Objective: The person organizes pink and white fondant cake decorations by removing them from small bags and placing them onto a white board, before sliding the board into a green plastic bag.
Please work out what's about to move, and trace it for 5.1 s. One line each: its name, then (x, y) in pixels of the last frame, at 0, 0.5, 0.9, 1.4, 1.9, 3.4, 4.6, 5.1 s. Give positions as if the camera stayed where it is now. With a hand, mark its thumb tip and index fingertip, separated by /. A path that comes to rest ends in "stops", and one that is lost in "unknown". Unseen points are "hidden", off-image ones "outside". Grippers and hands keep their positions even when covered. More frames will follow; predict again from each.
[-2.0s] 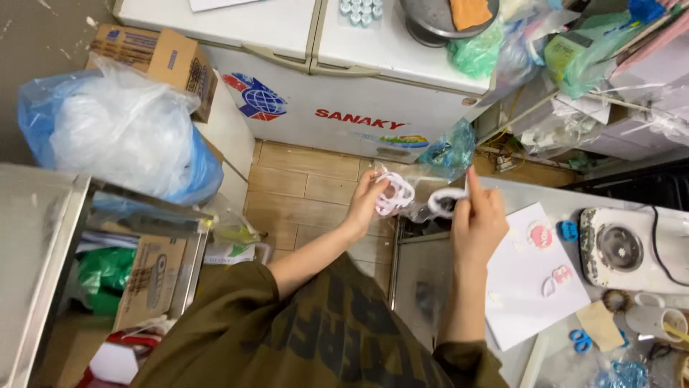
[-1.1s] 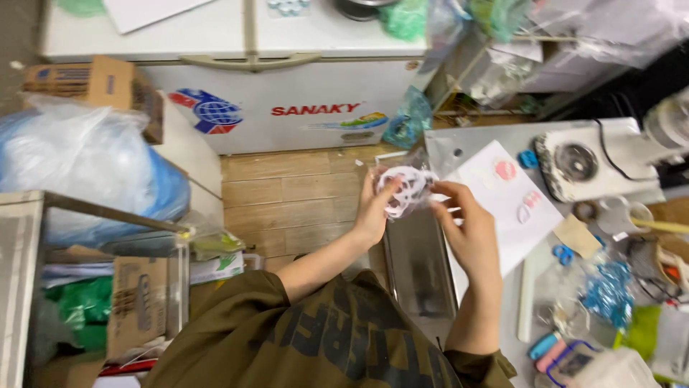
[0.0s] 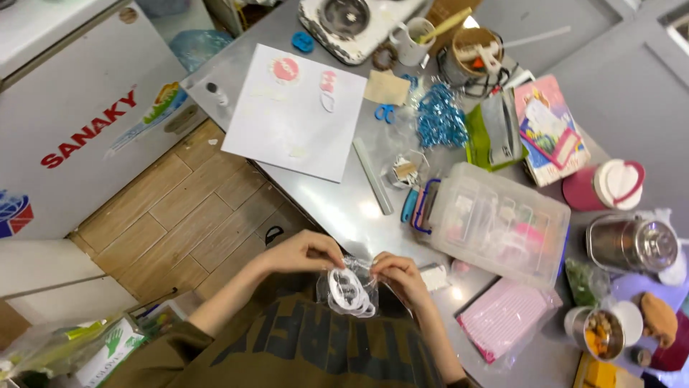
clear bag of white cutters: (349, 290) (362, 249) (450, 220) hidden hidden hidden hidden hidden
clear plastic storage box with lid: (498, 225) (501, 241) (502, 232) (477, 261) (464, 263) (442, 264) stops
green and silver zip pouch: (494, 131) (494, 131) (494, 131) (494, 131) (494, 131) (351, 253) (336, 237) (340, 233)
wrapped white fondant block: (434, 278) (434, 278) (434, 278) (434, 278) (378, 310) (271, 307) hidden hidden
left hand: (331, 267)/(340, 266) (356, 246)/(351, 235) (428, 226)/(448, 211) (435, 280)/(434, 274) (369, 318)/(390, 309) (310, 280)/(337, 248) (354, 250)/(350, 244) (343, 232)/(342, 228)
right hand: (383, 270)/(374, 271) (422, 240)/(447, 230) (477, 250)/(519, 220) (441, 274)/(480, 242) (422, 227)/(446, 211) (370, 239)/(379, 246) (358, 240)/(354, 246) (355, 242)/(353, 246)

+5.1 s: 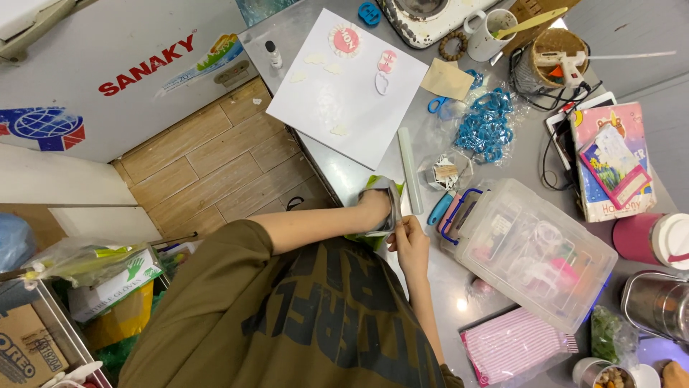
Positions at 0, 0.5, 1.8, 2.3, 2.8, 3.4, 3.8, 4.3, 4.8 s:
green and silver zip pouch: (380, 211) (376, 212) (376, 223) (378, 230) (376, 230) (380, 232) (380, 232) (388, 230) (382, 239)
small clear bag of blue and white fondant: (452, 112) (452, 112) (452, 112) (452, 112) (431, 125) (433, 121) (387, 206) hidden hidden
left hand: (378, 210)/(378, 207) (371, 219)/(370, 216) (369, 248)/(364, 248) (358, 257)/(359, 255) (366, 240)/(373, 225) (363, 202)/(368, 189) (399, 227)/(406, 199) (382, 249)/(387, 235) (380, 245)/(385, 245)
right hand: (399, 222)/(395, 226) (480, 279)/(483, 286) (381, 229)/(376, 222) (385, 211)/(378, 209) (443, 136)/(444, 138) (449, 132)/(457, 120) (414, 221)/(401, 215) (402, 233)/(412, 210) (406, 233)/(409, 208)

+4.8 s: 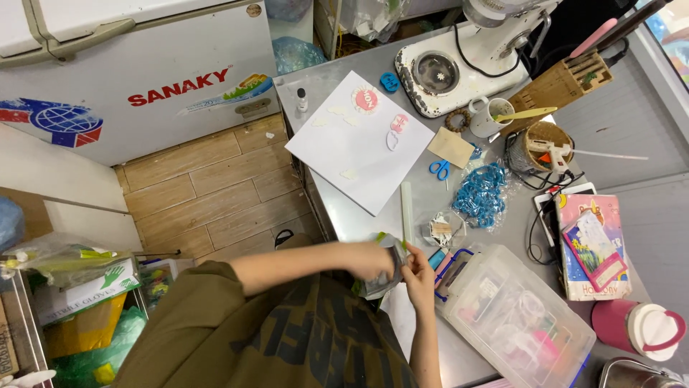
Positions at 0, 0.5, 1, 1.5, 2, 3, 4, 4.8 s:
green and silver zip pouch: (381, 267) (376, 261) (387, 259) (387, 255) (386, 251) (378, 251) (381, 250) (390, 257)
left hand: (378, 273)/(383, 275) (375, 233)/(366, 229) (363, 240)/(360, 238) (365, 236)/(362, 234) (367, 239)/(370, 237) (382, 252)/(385, 252) (397, 262)/(401, 261) (399, 265)/(397, 263)
right hand: (405, 266)/(412, 242) (384, 304)/(398, 273) (413, 280)/(416, 279) (412, 273)/(414, 270) (401, 265)/(407, 262) (397, 267)/(401, 261) (412, 282)/(419, 275) (418, 282)/(423, 283)

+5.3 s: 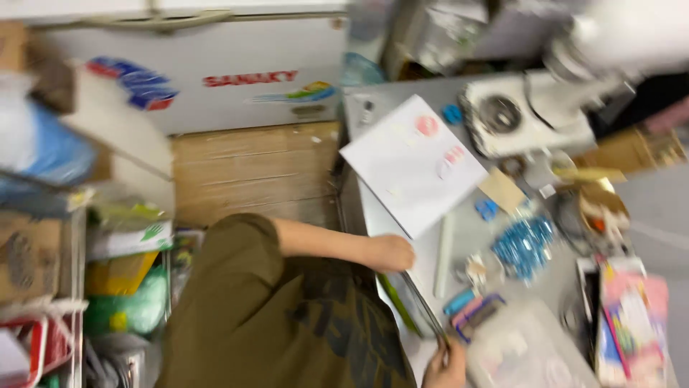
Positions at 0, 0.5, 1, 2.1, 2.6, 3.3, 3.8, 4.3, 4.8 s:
green and silver zip pouch: (409, 305) (448, 316) (460, 340) (460, 340) hidden hidden hidden hidden hidden
white square board: (413, 165) (413, 165) (450, 198) (393, 148) (248, 115) (189, 66) (239, 45) (260, 48) (232, 31)
round pink MON fondant plaque: (426, 125) (426, 125) (462, 155) (401, 79) (201, 44) (129, 34) (91, 12) (117, 31) (124, 34)
pink and white fondant decoration: (453, 155) (453, 155) (488, 186) (447, 108) (256, 39) outside outside outside outside
white wing-shaped cutter: (444, 169) (444, 169) (479, 203) (436, 140) (270, 74) (181, 18) (246, 10) (270, 21) (242, 2)
white fondant cloud: hidden hidden hidden (360, 97) (176, 87) (119, 62) (183, 37) (207, 38) (178, 17)
white fondant cloud: hidden hidden hidden (335, 115) (165, 120) (125, 85) (180, 58) (202, 59) (171, 37)
white fondant cloud: hidden hidden hidden (381, 110) (205, 87) (144, 55) (203, 31) (226, 34) (197, 14)
white fondant cloud: hidden hidden hidden (377, 196) (255, 157) (211, 88) (251, 74) (263, 79) (235, 61)
left hand: (398, 267)/(397, 265) (403, 272)/(423, 257) (382, 186)/(383, 176) (289, 130)/(297, 114) outside/(136, 0) (127, 31)/(111, 25) (84, 3)/(86, 7) (113, 23)/(104, 21) outside
right hand: (440, 337)/(446, 337) (426, 284)/(436, 275) (466, 246)/(481, 255) (445, 209)/(441, 205) (312, 121)/(309, 122) (237, 33)/(237, 39) (284, 36)/(283, 37) (299, 44)/(302, 51) (275, 28)/(275, 31)

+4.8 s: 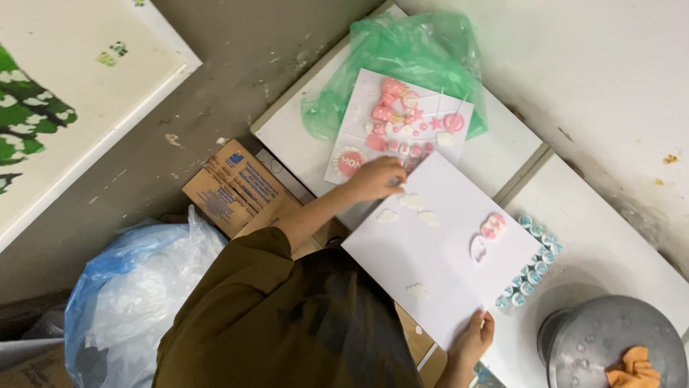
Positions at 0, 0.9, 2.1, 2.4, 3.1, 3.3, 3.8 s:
white square board: (441, 250) (461, 283) (470, 279) (476, 289) (464, 280) (461, 276) (466, 270)
pink and white fondant decoration: (493, 225) (517, 272) (533, 279) (535, 293) (521, 278) (517, 270) (521, 262)
white wing-shaped cutter: (477, 248) (497, 289) (510, 293) (512, 306) (498, 292) (496, 286) (501, 278)
white fondant cloud: (410, 200) (455, 184) (453, 162) stops
white fondant cloud: (388, 217) (415, 236) (446, 224) (443, 192) stops
white fondant cloud: (428, 218) (455, 248) (474, 247) (479, 257) (470, 249) (464, 245) (433, 201)
white fondant cloud: (418, 291) (429, 316) (438, 309) (440, 313) (427, 309) (426, 305) (433, 302)
left hand: (403, 186)/(400, 177) (462, 179)/(466, 169) (452, 226)/(460, 220) (448, 188)/(448, 183) (464, 259)/(475, 246) (455, 251)/(467, 242) (433, 208)/(437, 202)
right hand: (483, 311)/(479, 309) (489, 353)/(484, 349) (494, 353)/(489, 349) (493, 364)/(489, 360) (484, 351)/(480, 348) (483, 345)/(478, 343) (490, 338)/(485, 336)

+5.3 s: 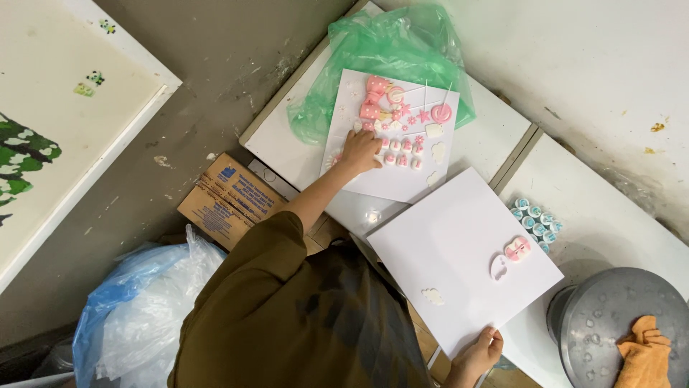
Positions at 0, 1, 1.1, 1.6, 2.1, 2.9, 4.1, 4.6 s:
white square board: (464, 263) (470, 247) (469, 241) (476, 235) (487, 252) (484, 258) (436, 236) (439, 244)
pink and white fondant decoration: (517, 249) (527, 244) (529, 239) (532, 235) (542, 254) (541, 258) (499, 219) (462, 203)
white wing-shaped cutter: (498, 266) (505, 260) (504, 255) (507, 249) (519, 266) (518, 272) (471, 259) (472, 268)
white fondant cloud: (433, 295) (434, 282) (434, 277) (437, 242) (344, 131) (348, 137) stops
left hand: (380, 167)/(375, 154) (427, 276)/(427, 255) (429, 293)/(433, 268) (433, 249)/(436, 243) (339, 127)/(342, 120) (330, 116)/(327, 119) (493, 229)/(502, 209) (465, 204)/(466, 194)
right hand: (493, 330)/(489, 327) (489, 321)/(484, 318) (487, 314)/(482, 313) (489, 306)/(484, 304) (500, 322)/(495, 320) (501, 329)/(495, 326) (467, 305)/(460, 306) (468, 313)/(462, 312)

